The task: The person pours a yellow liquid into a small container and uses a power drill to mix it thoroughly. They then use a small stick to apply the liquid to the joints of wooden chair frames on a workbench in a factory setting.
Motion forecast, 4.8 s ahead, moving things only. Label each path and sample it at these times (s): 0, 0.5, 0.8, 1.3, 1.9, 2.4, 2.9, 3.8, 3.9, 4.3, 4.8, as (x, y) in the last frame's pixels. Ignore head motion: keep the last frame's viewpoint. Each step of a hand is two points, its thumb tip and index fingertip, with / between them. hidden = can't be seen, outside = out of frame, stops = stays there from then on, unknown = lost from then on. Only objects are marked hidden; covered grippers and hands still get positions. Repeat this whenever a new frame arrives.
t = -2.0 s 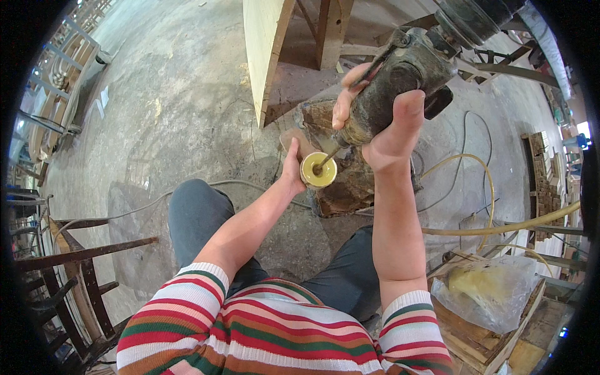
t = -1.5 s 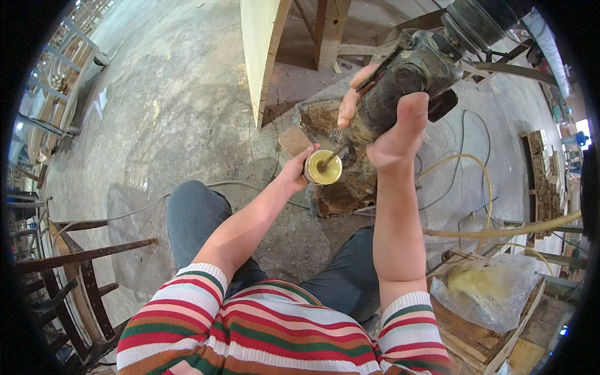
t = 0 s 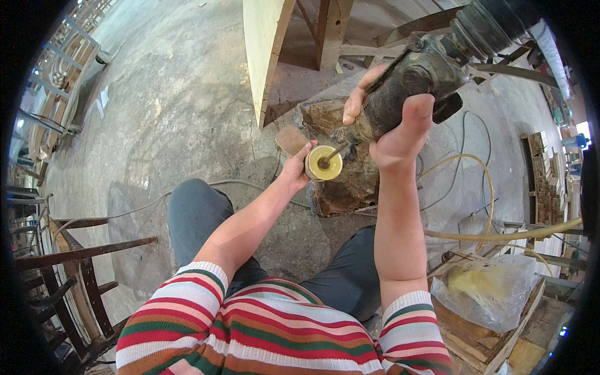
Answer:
right hand: (433, 101)/(365, 79) (433, 100)/(366, 80) (432, 103)/(365, 80) (437, 106)/(367, 81) (435, 106)/(366, 80) (434, 99)/(365, 80) (433, 100)/(364, 80) (427, 102)/(361, 82) (425, 104)/(359, 82) (433, 110)/(362, 80) (430, 114)/(360, 82)

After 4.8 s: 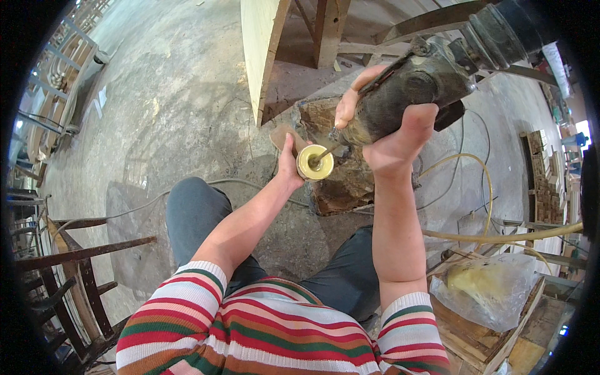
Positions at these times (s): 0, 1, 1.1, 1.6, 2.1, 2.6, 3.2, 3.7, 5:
dark pneumatic drill with mixing bit: (418, 88) (418, 90) (409, 85) (424, 92) (407, 92) (399, 91) (398, 90) (398, 85) (404, 90)
right hand: (428, 110)/(357, 79) (427, 110)/(356, 78) (418, 102)/(352, 77) (436, 113)/(356, 79) (410, 116)/(346, 83) (401, 114)/(343, 85) (402, 111)/(342, 85) (407, 109)/(344, 84) (417, 111)/(350, 80)

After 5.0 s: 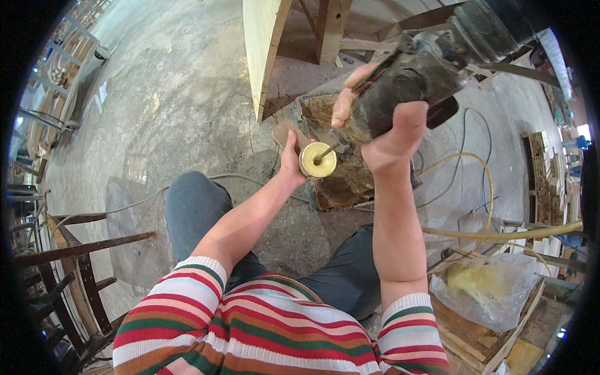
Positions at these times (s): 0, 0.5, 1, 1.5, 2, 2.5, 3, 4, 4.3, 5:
dark pneumatic drill with mixing bit: (408, 84) (404, 80) (405, 80) (398, 83) (403, 85) (409, 90) (427, 92) (428, 89) (393, 87) (408, 94)
right hand: (422, 104)/(353, 73) (413, 104)/(352, 74) (413, 100)/(352, 74) (396, 101)/(348, 75) (410, 97)/(350, 75) (413, 99)/(353, 75) (428, 98)/(359, 75) (443, 109)/(365, 71) (404, 105)/(350, 79) (429, 109)/(359, 82)

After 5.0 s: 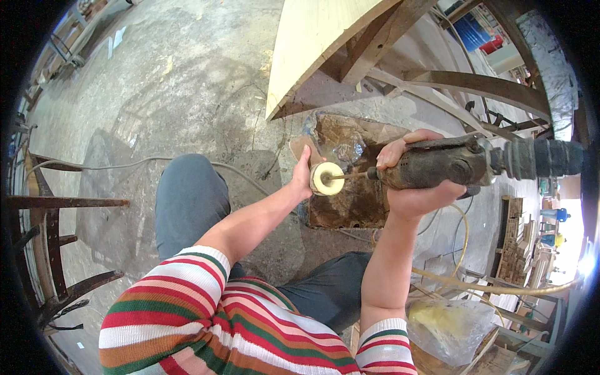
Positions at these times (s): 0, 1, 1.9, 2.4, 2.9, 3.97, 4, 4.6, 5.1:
dark pneumatic drill with mixing bit: (450, 163) (463, 186) (456, 181) (459, 183) (460, 181) (447, 168) (444, 167) (450, 173) (450, 173)
right hand: (465, 184)/(409, 134) (479, 212)/(421, 144) (462, 202)/(411, 142) (465, 200)/(412, 144) (468, 200)/(415, 143) (456, 191)/(405, 140) (456, 191)/(405, 140) (457, 193)/(407, 141) (459, 197)/(407, 142)

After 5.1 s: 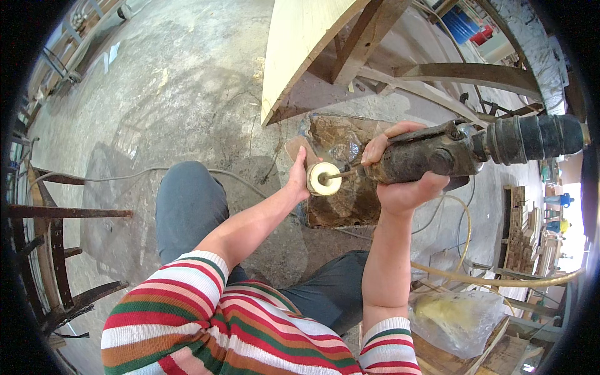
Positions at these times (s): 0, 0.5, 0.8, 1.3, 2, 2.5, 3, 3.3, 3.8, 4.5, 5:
right hand: (446, 175)/(391, 129) (437, 167)/(390, 125) (450, 176)/(395, 130) (454, 174)/(398, 128) (445, 168)/(391, 123) (439, 172)/(390, 129) (459, 177)/(399, 130) (451, 176)/(394, 131) (441, 167)/(390, 125) (443, 169)/(395, 122) (436, 169)/(393, 120)

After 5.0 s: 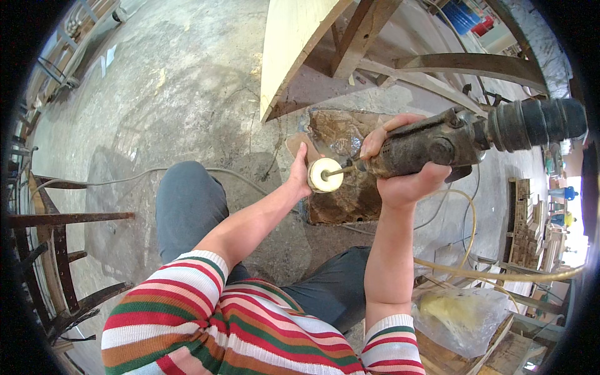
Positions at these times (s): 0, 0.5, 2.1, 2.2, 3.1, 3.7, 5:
dark pneumatic drill with mixing bit: (435, 143) (427, 144) (426, 116) (426, 114) (436, 120) (450, 135) (471, 161)
small cup of yellow liquid with a flat brown base: (325, 175) (323, 176) (311, 175) (311, 176) (312, 176) (316, 175) (319, 175)
right hand: (438, 168)/(392, 115) (408, 160)/(381, 121) (409, 140)/(392, 116) (408, 140)/(392, 116) (421, 146)/(397, 117) (429, 148)/(411, 127) (479, 187)/(422, 109)

